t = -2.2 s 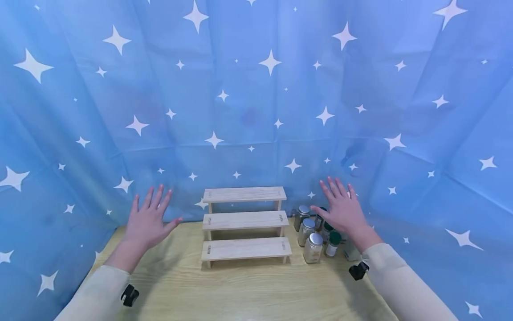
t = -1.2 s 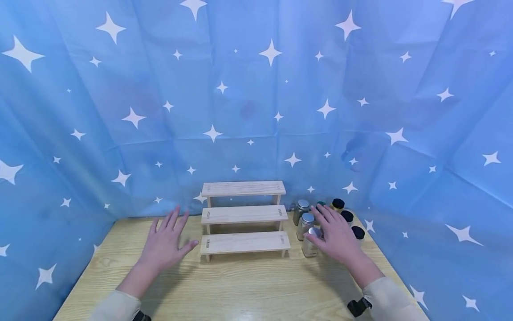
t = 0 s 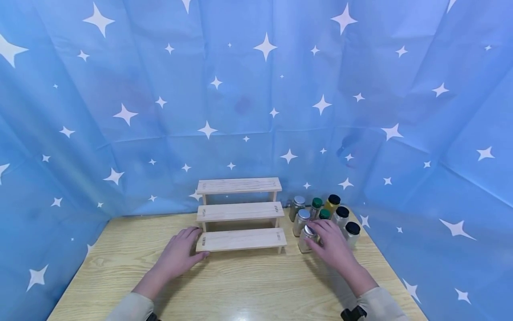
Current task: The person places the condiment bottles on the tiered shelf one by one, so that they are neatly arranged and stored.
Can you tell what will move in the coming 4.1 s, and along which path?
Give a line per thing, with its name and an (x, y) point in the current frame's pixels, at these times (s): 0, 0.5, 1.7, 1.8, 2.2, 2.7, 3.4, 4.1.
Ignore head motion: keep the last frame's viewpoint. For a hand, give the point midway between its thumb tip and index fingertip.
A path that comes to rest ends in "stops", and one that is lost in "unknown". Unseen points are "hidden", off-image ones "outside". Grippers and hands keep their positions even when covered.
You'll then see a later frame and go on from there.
silver-lidded glass spice jar: (307, 239) (307, 239) (301, 228) (297, 225) (281, 207) (259, 188) (232, 174) (216, 174)
right hand: (312, 231) (312, 230) (304, 219) (301, 215) (283, 197) (261, 177) (233, 160) (218, 160)

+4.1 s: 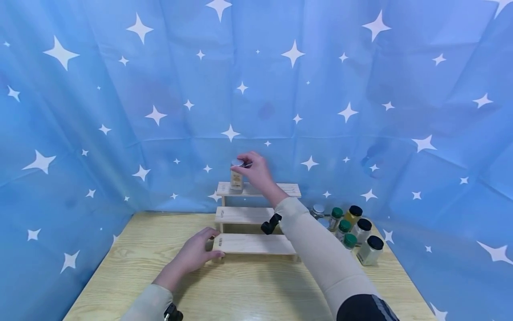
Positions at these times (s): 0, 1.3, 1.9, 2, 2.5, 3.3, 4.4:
green-capped spice bottle: (349, 243) (349, 243) (349, 243) (349, 243) (349, 243) (348, 246) (314, 205)
right hand: (239, 163) (277, 185) (327, 214) (333, 218) (351, 234) (357, 239) (320, 197)

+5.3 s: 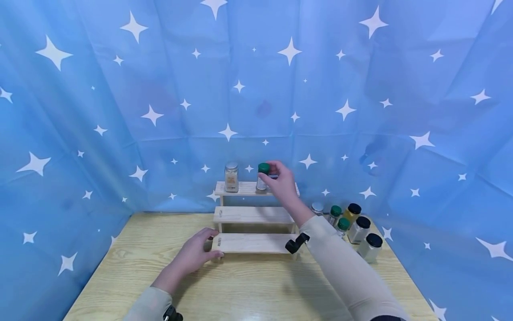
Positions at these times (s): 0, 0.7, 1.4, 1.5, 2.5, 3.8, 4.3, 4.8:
black-lidded jar of pale powder: (370, 248) (370, 248) (370, 248) (370, 248) (370, 248) (368, 249) (369, 241) (357, 225)
right hand: (267, 169) (261, 170) (273, 177) (277, 180) (364, 220) (379, 238) (379, 230) (366, 211)

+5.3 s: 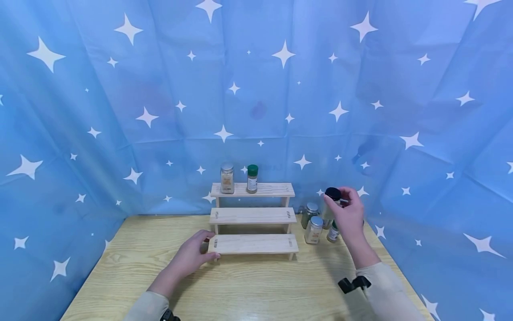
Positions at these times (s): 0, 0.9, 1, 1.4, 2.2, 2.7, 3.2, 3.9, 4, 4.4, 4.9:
black-lidded jar of pale powder: (330, 206) (289, 180) (285, 179) (277, 179) stops
right hand: (337, 193) (295, 169) (291, 168) (282, 168) (280, 169) (287, 179) (309, 202) (321, 220) (322, 221) (323, 221) (319, 224)

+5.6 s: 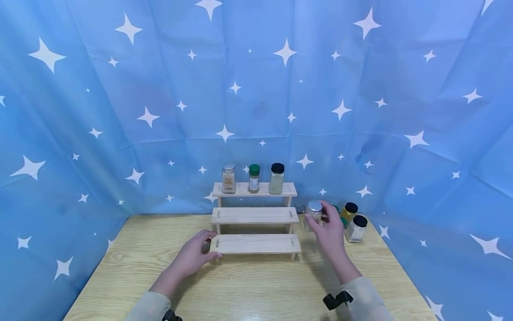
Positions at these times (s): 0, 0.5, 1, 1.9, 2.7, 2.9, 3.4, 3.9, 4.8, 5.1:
silver-lidded glass spice jar: (313, 217) (299, 207) (275, 206) (239, 204) (227, 205) stops
right hand: (316, 209) (301, 200) (277, 197) (240, 197) (229, 199) (229, 199) (245, 207) (283, 213) (344, 222) (345, 223)

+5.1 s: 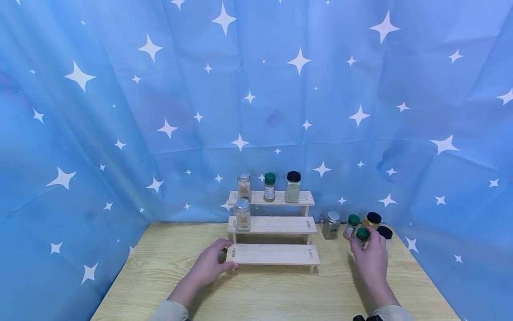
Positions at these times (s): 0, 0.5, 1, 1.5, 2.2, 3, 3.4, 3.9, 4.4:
green-capped spice bottle: (361, 238) (361, 239) (349, 232) (330, 218) (288, 213) (272, 215) stops
right hand: (367, 234) (368, 234) (355, 225) (336, 211) (292, 206) (275, 209) (276, 209) (278, 210) (311, 220)

